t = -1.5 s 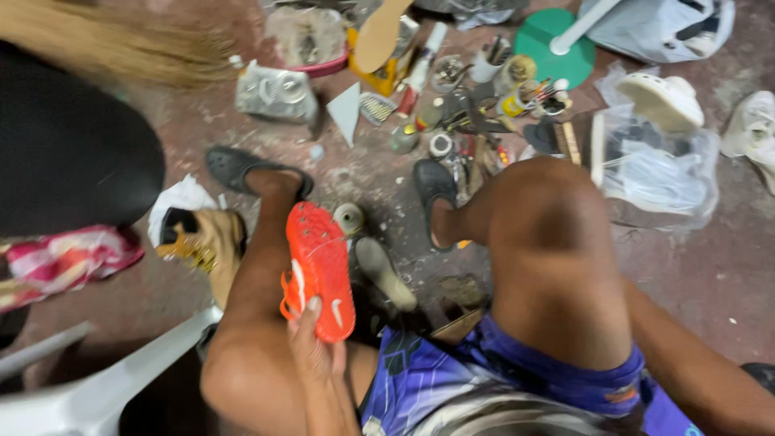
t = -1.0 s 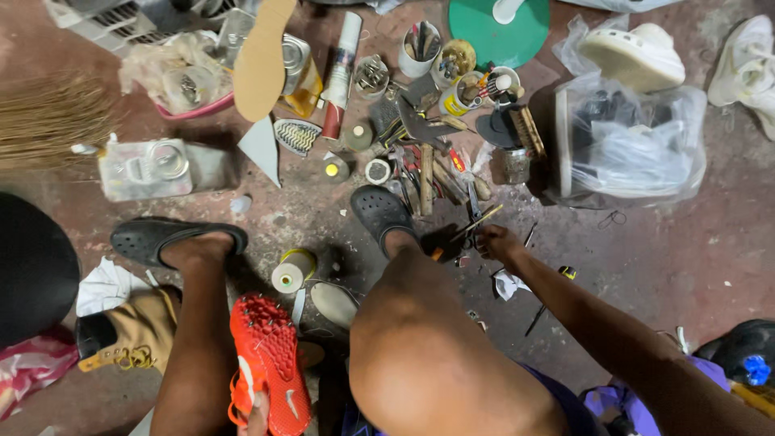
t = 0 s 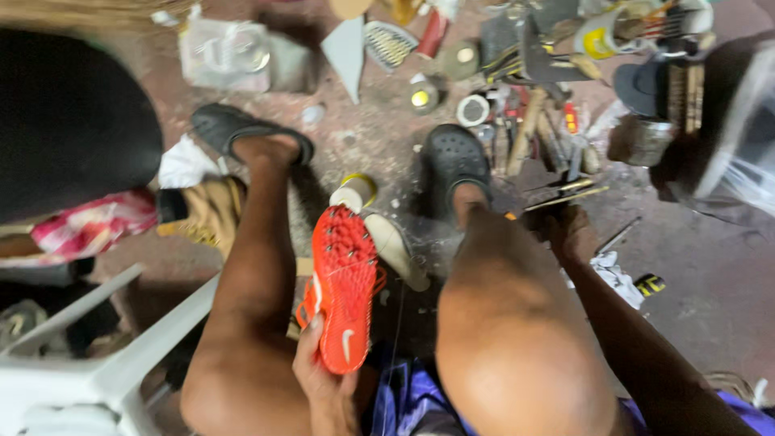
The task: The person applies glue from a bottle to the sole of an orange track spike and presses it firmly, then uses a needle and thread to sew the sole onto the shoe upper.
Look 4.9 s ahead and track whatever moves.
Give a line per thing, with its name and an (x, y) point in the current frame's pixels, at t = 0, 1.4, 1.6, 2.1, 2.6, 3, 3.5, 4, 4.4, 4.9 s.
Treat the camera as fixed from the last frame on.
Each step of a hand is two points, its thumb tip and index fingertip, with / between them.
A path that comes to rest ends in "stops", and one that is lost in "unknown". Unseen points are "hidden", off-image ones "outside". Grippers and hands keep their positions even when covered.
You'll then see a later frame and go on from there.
orange track spike with white swoosh: (341, 286) outside outside (295, 423) (339, 393) (342, 394) (293, 403) outside outside (352, 408)
large metal scissors: (572, 182) (432, 287) (405, 294) (381, 298) (363, 318) (343, 319) (375, 310) (399, 334) (426, 305) (390, 309)
left hand: (311, 322)/(317, 288) outside outside outside/(295, 412) (297, 409)/(323, 376) (302, 409)/(327, 376) outside/(285, 412) outside/(317, 431) outside/(290, 424) outside
right hand: (546, 216)/(565, 209) outside/(399, 426) outside/(359, 413) outside/(362, 426) outside/(367, 417) outside/(356, 423) outside/(385, 429) outside/(362, 425) outside/(375, 389) outside/(375, 381)

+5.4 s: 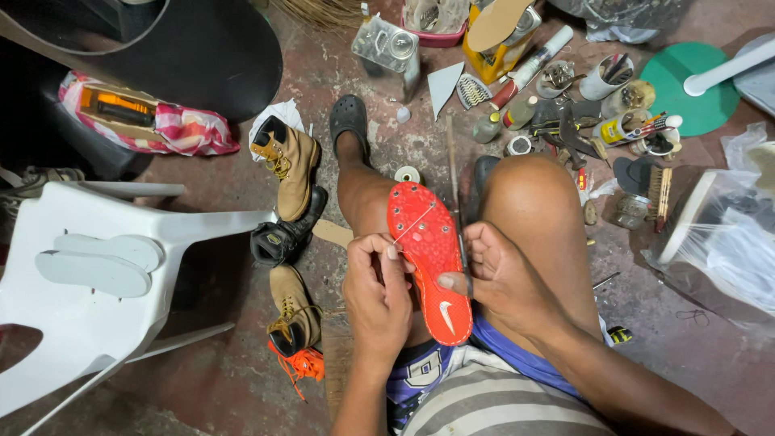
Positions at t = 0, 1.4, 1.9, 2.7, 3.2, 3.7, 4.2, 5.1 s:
orange track spike with white swoosh: (430, 259) (428, 254) (428, 254) (428, 254) (455, 246) (466, 236) (400, 177) (403, 162)
large metal scissors: (459, 218) (504, 317) (490, 301) (559, 278) (527, 218) (555, 175) (452, 147) (430, 134)
left hand: (392, 246)/(392, 247) (386, 264)/(389, 252) (393, 266)/(394, 255) (401, 292)/(385, 283) (484, 310)/(453, 269) (486, 321)/(432, 285) (364, 227)/(359, 223) (348, 186)/(348, 182)
right hand: (442, 277)/(450, 244) (559, 357)/(552, 353) (552, 338)/(543, 337) (598, 321)/(555, 305) (520, 298)/(533, 254) (565, 240)/(549, 220) (470, 165)/(443, 166) (450, 149)/(429, 158)

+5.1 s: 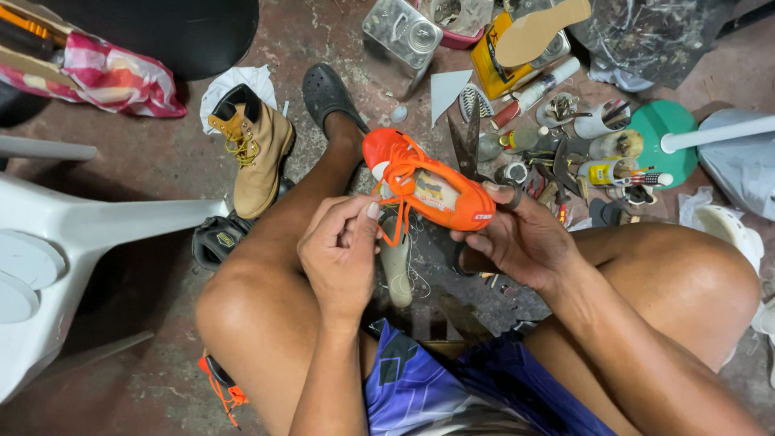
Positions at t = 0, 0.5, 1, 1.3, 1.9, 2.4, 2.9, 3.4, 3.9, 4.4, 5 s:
orange track spike with white swoosh: (424, 184) (406, 185) (397, 173) (384, 166) (456, 198) (512, 228) (465, 221) (465, 221) (464, 234) (495, 236) (529, 188)
large metal scissors: (472, 163) (457, 166) (449, 169) (455, 169) (572, 352) (574, 319) (552, 332) (674, 320) (583, 331) (574, 306) (564, 296)
left hand: (374, 206)/(375, 201) (386, 235)/(391, 228) (446, 247)/(403, 215) (447, 251)/(404, 233) (505, 302)/(484, 285) (539, 340)/(541, 325) (439, 288)/(423, 280) (460, 266)/(450, 257) (469, 269)/(456, 265) (466, 255)/(459, 260) (487, 253)/(490, 240)
right hand: (495, 189)/(459, 188) (485, 195)/(445, 197) (469, 208)/(422, 189) (476, 212)/(443, 206) outside (624, 368)/(605, 388) (606, 357)/(581, 387) (673, 367)/(652, 360) (575, 334)/(573, 345) (567, 317)/(570, 311) (509, 301)/(512, 288)

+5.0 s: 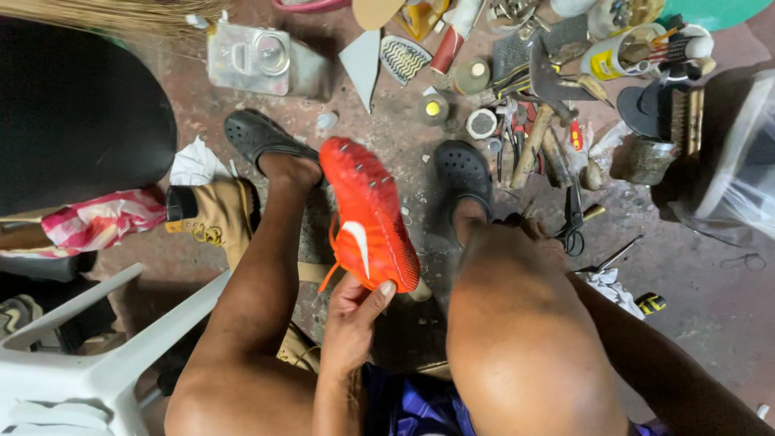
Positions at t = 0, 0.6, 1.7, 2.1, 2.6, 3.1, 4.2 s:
orange track spike with white swoosh: (367, 218) (302, 300) (173, 343) (190, 333) (197, 335) (206, 337) (185, 374)
small orange lighter: hidden hidden (327, 280) (335, 284) (329, 294) (323, 307) (342, 292)
left hand: (387, 284)/(390, 263) (334, 340)/(330, 282) (248, 360)/(247, 326) (255, 359)/(257, 319) (233, 370)/(247, 304) (282, 362)/(279, 328) (277, 375)/(253, 355)
right hand: (513, 246)/(511, 229) (530, 244)/(529, 232) (280, 351)/(278, 309) (283, 353)/(288, 314) (277, 352)/(294, 334) (264, 354)/(267, 322) (293, 290)/(316, 323)

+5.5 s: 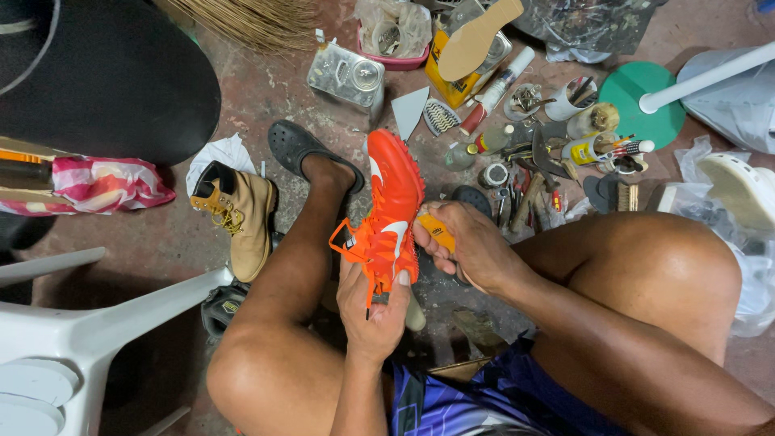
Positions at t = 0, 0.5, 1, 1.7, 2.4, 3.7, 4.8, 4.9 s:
orange track spike with white swoosh: (390, 212) (379, 214) (386, 248) (390, 250) (412, 232) (397, 238) (375, 240) (374, 244)
small orange lighter: (437, 231) (452, 213) (436, 243) (431, 222) (443, 200) (433, 211) (755, 128) (740, 129)
left hand: (401, 271)/(395, 244) (377, 270)/(379, 238) (364, 276)/(392, 241) (377, 248)/(384, 239) (317, 256)/(301, 241) (381, 234)/(388, 228) (344, 237)/(355, 218) (344, 236)/(354, 212)
right hand: (436, 206)/(431, 238) (434, 241)/(439, 231) (420, 269)/(435, 239) (404, 240)/(422, 239) (441, 227)/(407, 192) (403, 241)/(426, 223) (655, 145)/(660, 159) (667, 151)/(660, 163)

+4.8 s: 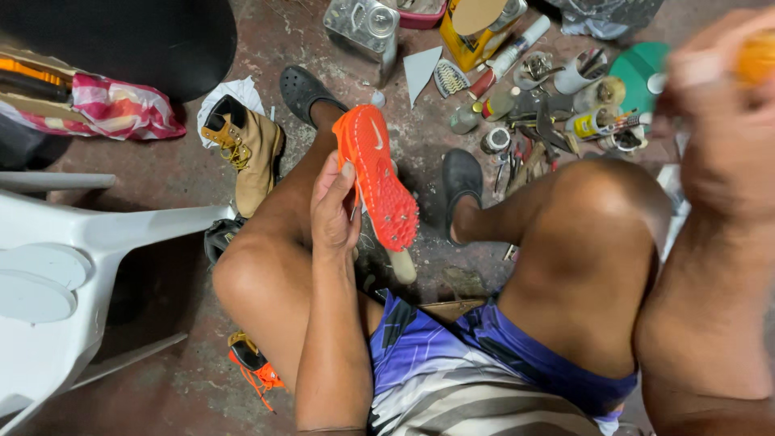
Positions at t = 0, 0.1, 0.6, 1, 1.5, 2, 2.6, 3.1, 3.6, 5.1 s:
orange track spike with white swoosh: (375, 177) (375, 183) (391, 188) (417, 225) (412, 249) (380, 226) (401, 198) (401, 192) (386, 191) (408, 191)
small orange lighter: (756, 57) (746, 77) hidden hidden hidden hidden (530, 207) hidden hidden hidden
small translucent glue bottle: (378, 98) (378, 98) (378, 98) (378, 98) (378, 98) (378, 98) (378, 98) (378, 98) (378, 98) (499, 146)
left hand: (346, 170)/(358, 155) (346, 171)/(358, 150) (363, 160)/(387, 149) (392, 193)/(418, 166) (387, 221)/(410, 195) (353, 206)/(367, 184) (383, 170)/(393, 168) (377, 164)/(389, 163) (366, 165)/(371, 162) (401, 144)/(417, 140)
right hand: (656, 80)/(661, 98) (672, 101)/(664, 116) (566, 172)/(560, 167) (489, 262)/(482, 224) (426, 262)/(425, 256) (601, 265)/(611, 251) (537, 237)/(540, 226) (443, 149)/(442, 131) (402, 120)/(400, 92) (515, 140)/(499, 114)

